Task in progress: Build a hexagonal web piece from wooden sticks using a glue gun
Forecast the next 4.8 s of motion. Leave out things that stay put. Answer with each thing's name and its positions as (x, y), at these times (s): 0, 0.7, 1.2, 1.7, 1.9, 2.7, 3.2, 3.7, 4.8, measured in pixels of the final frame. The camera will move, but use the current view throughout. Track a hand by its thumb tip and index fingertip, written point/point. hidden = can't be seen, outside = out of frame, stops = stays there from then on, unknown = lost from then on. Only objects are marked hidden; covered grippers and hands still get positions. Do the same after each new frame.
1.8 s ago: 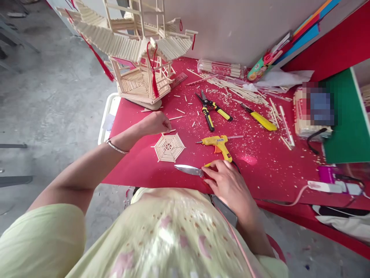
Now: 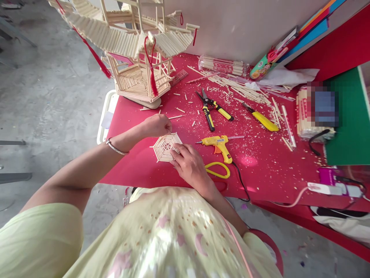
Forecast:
scissors with red and yellow handles: (213, 173) (213, 173) (202, 173) (213, 177) (198, 160) (187, 149) (187, 148) (202, 173) (211, 173)
short wooden stick: (169, 133) (169, 133) (170, 130) (169, 131) (176, 137) (177, 132) (175, 130) (170, 128) (169, 132)
left hand: (166, 132)/(167, 135) (166, 132)/(168, 135) (171, 131)/(170, 132) (168, 133)/(170, 132) (173, 138)/(175, 137) (174, 133)/(176, 132) (173, 131)/(175, 131) (169, 128)/(170, 130) (166, 131)/(168, 134)
right hand: (174, 161)/(169, 152) (173, 160)/(168, 151) (217, 182)/(208, 167) (207, 182)/(209, 162) (191, 164)/(195, 147) (179, 153)/(184, 138) (179, 152)/(183, 137) (201, 178)/(200, 164) (173, 160)/(168, 152)

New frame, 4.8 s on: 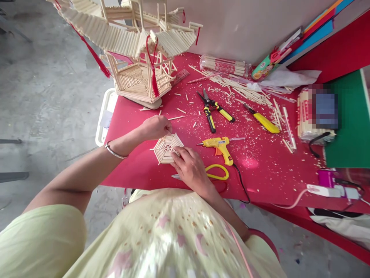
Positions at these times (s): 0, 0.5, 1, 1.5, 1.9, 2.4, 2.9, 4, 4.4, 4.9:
scissors with red and yellow handles: (212, 175) (212, 175) (212, 175) (212, 175) (212, 175) (212, 175) (200, 179) (189, 154) stops
short wooden stick: (169, 134) (169, 134) (169, 134) (169, 134) (169, 134) (169, 134) (165, 127) (176, 137) (178, 137) (183, 136)
left hand: (167, 132)/(169, 135) (166, 134)/(170, 135) (167, 134)/(171, 135) (168, 135)/(171, 134) (167, 134)/(171, 134) (168, 134)/(171, 134) (168, 129)/(168, 124) (178, 138)/(178, 136) (179, 139)/(178, 136) (186, 141)/(182, 138)
right hand: (174, 162)/(168, 154) (174, 163)/(169, 153) (174, 163)/(169, 154) (174, 163)/(169, 154) (174, 163)/(169, 153) (173, 163)/(169, 153) (215, 188)/(204, 174) (182, 158)/(185, 142) (179, 158)/(184, 140) (188, 157)/(185, 142)

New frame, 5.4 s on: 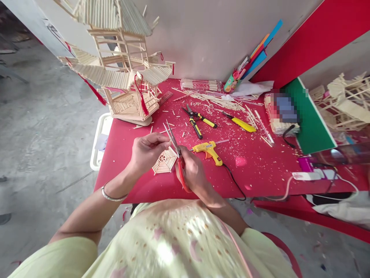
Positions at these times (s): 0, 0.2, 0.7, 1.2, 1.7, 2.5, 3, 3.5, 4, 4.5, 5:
scissors with red and yellow handles: (179, 156) (180, 155) (179, 154) (179, 156) (178, 155) (192, 181) (200, 173) stops
short wooden stick: (171, 141) (171, 139) (169, 139) (170, 139) (168, 141) (163, 141) (163, 145) stops
left hand: (174, 145)/(169, 143) (172, 142)/(170, 139) (173, 142)/(169, 140) (171, 142)/(169, 140) (170, 141)/(168, 141) (164, 143)/(164, 143) (163, 146)/(164, 146) stops
right hand: (178, 160)/(174, 153) (179, 159)/(174, 153) (177, 159)/(174, 146) (178, 160)/(174, 151) (177, 159)/(174, 150) (196, 186)/(186, 174) (177, 170)/(170, 163) (170, 167)/(164, 161) stops

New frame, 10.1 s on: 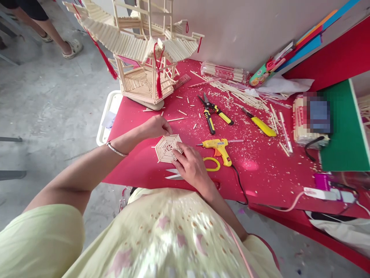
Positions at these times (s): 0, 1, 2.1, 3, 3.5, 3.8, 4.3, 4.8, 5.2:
scissors with red and yellow handles: (206, 170) (206, 168) (186, 151) (184, 155) (188, 156) (187, 156) (187, 158) (194, 159) (206, 174)
short wooden stick: (171, 135) (176, 132) (177, 137) (179, 142) (183, 146) (179, 141) (175, 144) (177, 144) (171, 129)
left hand: (167, 135)/(171, 135) (177, 136)/(177, 134) (177, 138)/(178, 138) (175, 143)/(177, 144) (178, 147)/(182, 146) (175, 143)/(178, 141) (174, 145)/(177, 146) (176, 145)/(175, 146) (169, 129)/(170, 131)
right hand: (176, 161)/(172, 151) (199, 173)/(209, 154) (178, 155)/(186, 139) (184, 161)/(182, 152) (185, 161)/(181, 153) (185, 162)/(184, 148) (185, 165)/(180, 154) (191, 164)/(186, 159) (213, 181)/(206, 168)

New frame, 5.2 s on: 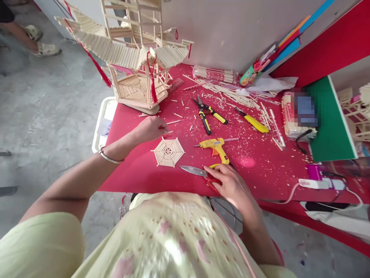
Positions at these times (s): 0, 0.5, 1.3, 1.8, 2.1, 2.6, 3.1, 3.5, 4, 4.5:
scissors with red and yellow handles: (205, 174) (213, 174) (213, 174) (213, 174) (213, 174) (213, 174) (213, 174) (213, 174) (205, 174) (216, 184)
right hand: (213, 180)/(205, 168) (176, 163)/(170, 156) (175, 162)/(170, 155) (175, 162)/(170, 155) (175, 162)/(170, 155) (175, 163)/(170, 155) (175, 163)/(170, 155) (175, 163)/(169, 155) (219, 183)/(208, 168) (215, 186)/(213, 169)

